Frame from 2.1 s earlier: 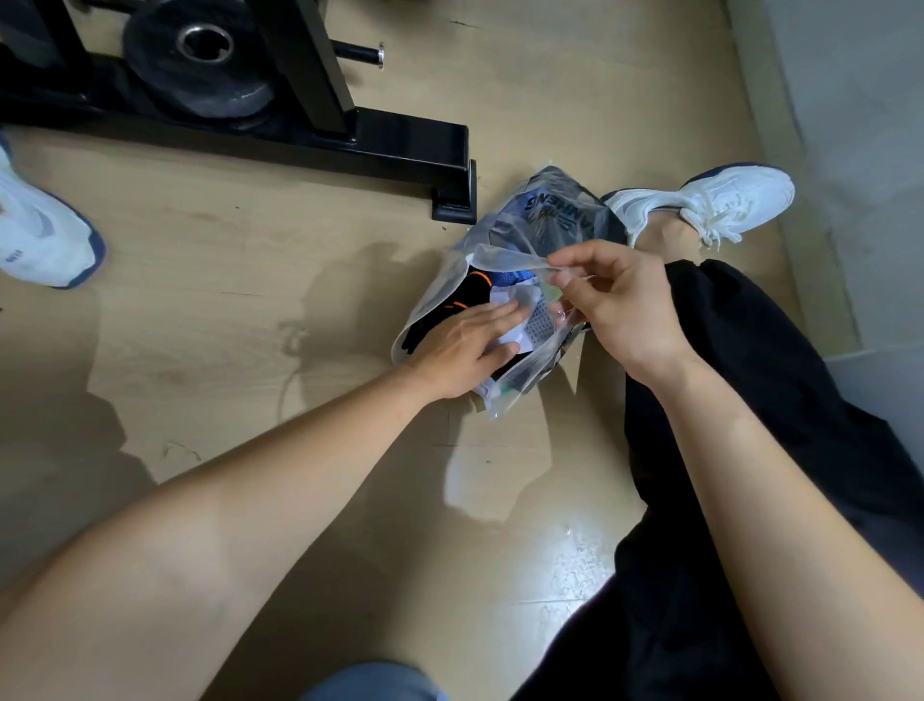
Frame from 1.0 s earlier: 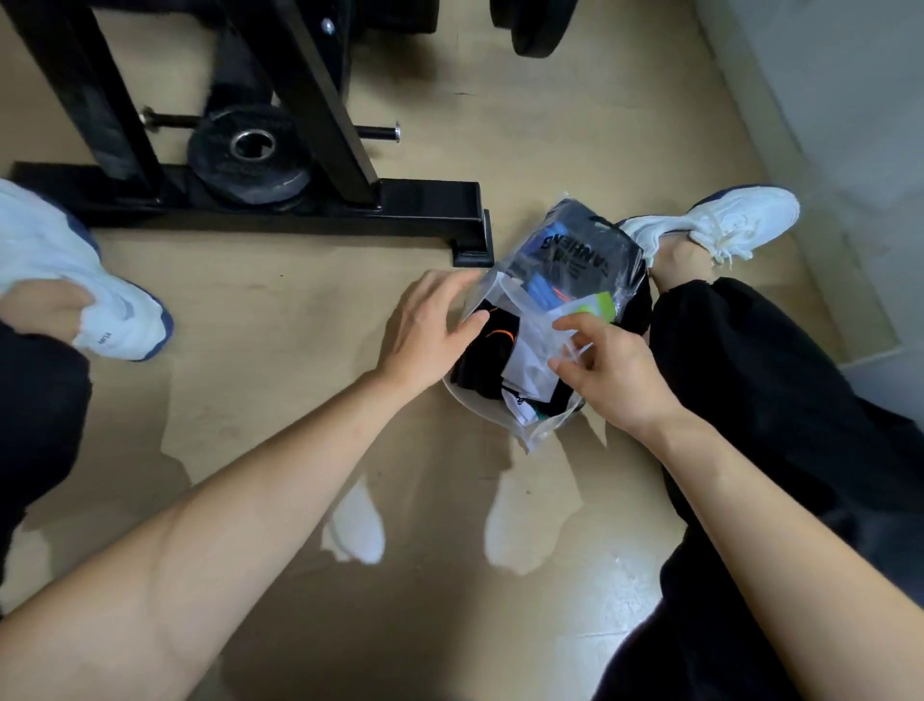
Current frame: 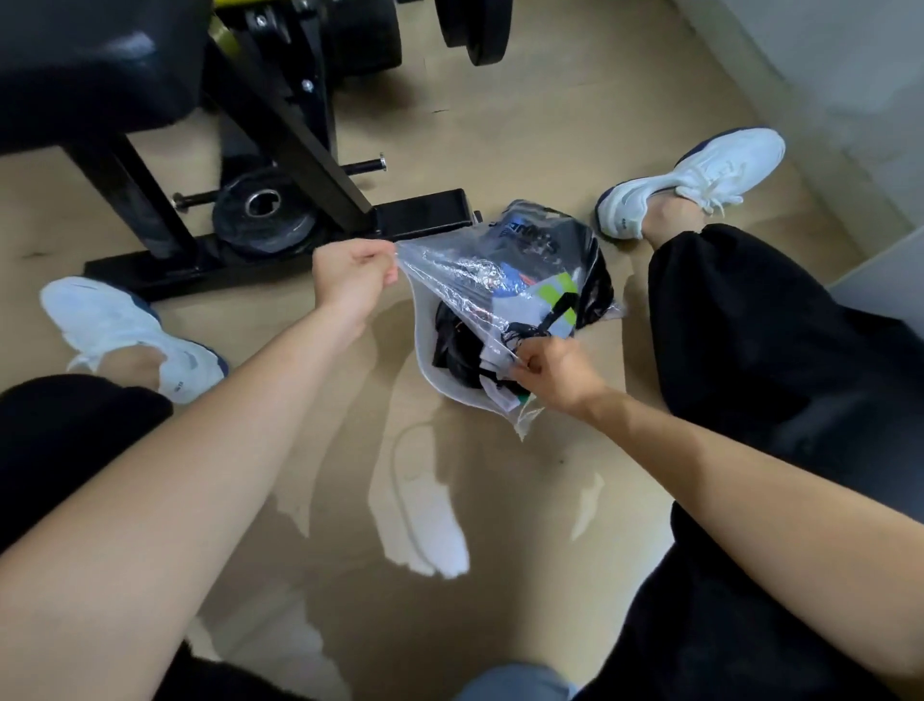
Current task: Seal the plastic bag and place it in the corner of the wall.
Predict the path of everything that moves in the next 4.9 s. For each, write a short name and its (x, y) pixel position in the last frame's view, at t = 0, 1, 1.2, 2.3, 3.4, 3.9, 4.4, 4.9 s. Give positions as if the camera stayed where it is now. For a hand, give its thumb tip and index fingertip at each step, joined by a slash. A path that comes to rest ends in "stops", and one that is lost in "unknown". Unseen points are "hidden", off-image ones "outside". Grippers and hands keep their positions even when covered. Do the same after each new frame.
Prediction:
translucent plastic zip bag with gear: (508, 304) (488, 303) (489, 304) (511, 257) (453, 361) (387, 419) (397, 413) (382, 414)
left hand: (381, 267)/(397, 254) (477, 418)/(476, 381) (485, 398)/(482, 397) (521, 265)/(513, 270) (426, 198)/(422, 205) (401, 312)/(396, 294) (370, 320)/(359, 324) (312, 317)/(308, 320)
right hand: (515, 371)/(536, 377) (498, 362)/(506, 358) (502, 360)/(510, 357) (555, 266)/(552, 271) (507, 218)/(530, 229) (416, 300)/(420, 304) (445, 289)/(446, 297) (356, 320)/(358, 302)

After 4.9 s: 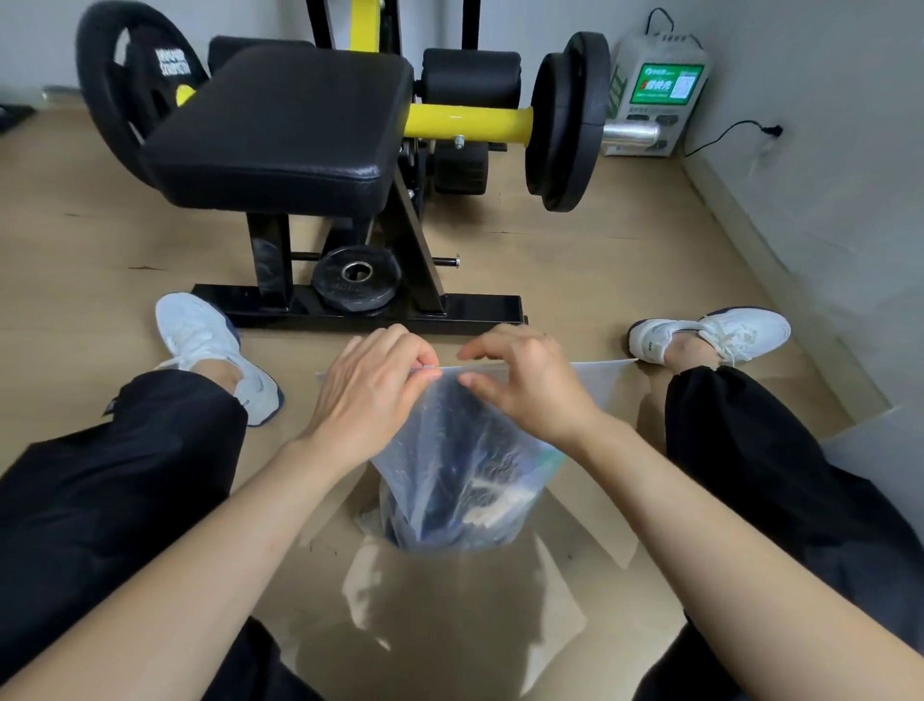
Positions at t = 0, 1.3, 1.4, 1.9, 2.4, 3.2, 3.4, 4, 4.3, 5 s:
translucent plastic zip bag with gear: (462, 455) (440, 471) (444, 467) (474, 438) (628, 317) (658, 205) (709, 42) hidden hidden outside
left hand: (432, 367)/(422, 369) (344, 389)/(347, 393) (329, 389)/(332, 395) (383, 300)/(385, 312) (589, 263)/(574, 229) (632, 204)/(600, 204) (700, 47)/(658, 31) unknown
right hand: (462, 377)/(463, 365) (503, 386)/(506, 379) (541, 385)/(548, 389) (536, 325)/(558, 344) (651, 189)/(664, 210) (740, 160)/(743, 158) (797, 1)/(795, 13) unknown

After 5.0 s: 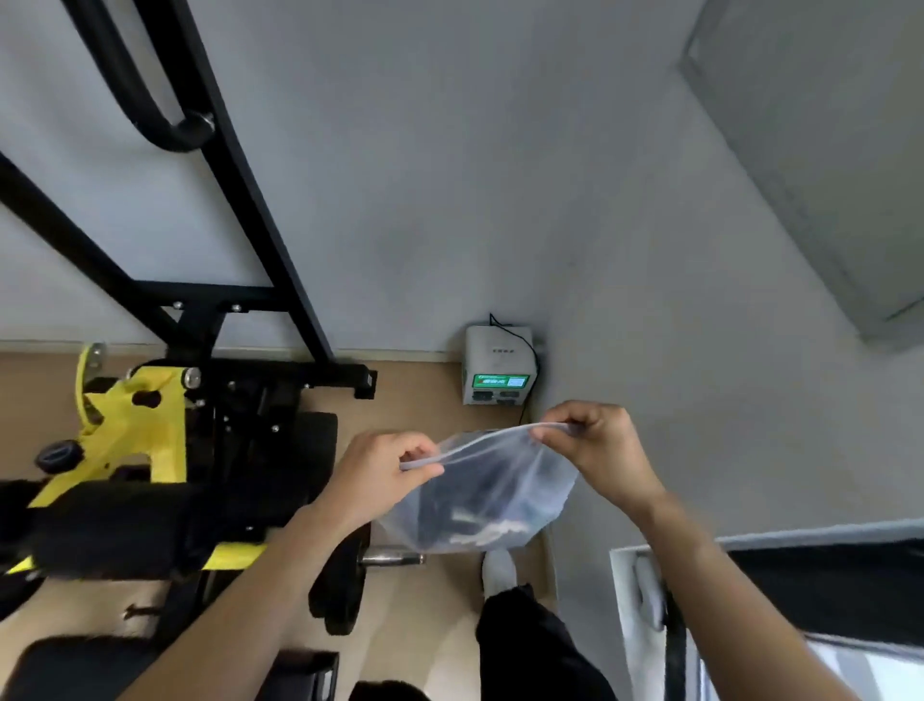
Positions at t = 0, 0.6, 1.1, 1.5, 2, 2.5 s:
translucent plastic zip bag with gear: (479, 489) (439, 326) (401, 311) (414, 336) (414, 337) (406, 331)
left hand: (440, 470)/(436, 465) (397, 354)/(396, 344) (378, 324)/(378, 324) (389, 336)/(391, 338) (399, 322)/(399, 321) (383, 308)/(380, 312)
right hand: (533, 432)/(539, 435) (457, 283)/(457, 274) (427, 291)/(424, 287) (439, 322)/(438, 322) (443, 320)/(446, 322) (434, 319)/(435, 323)

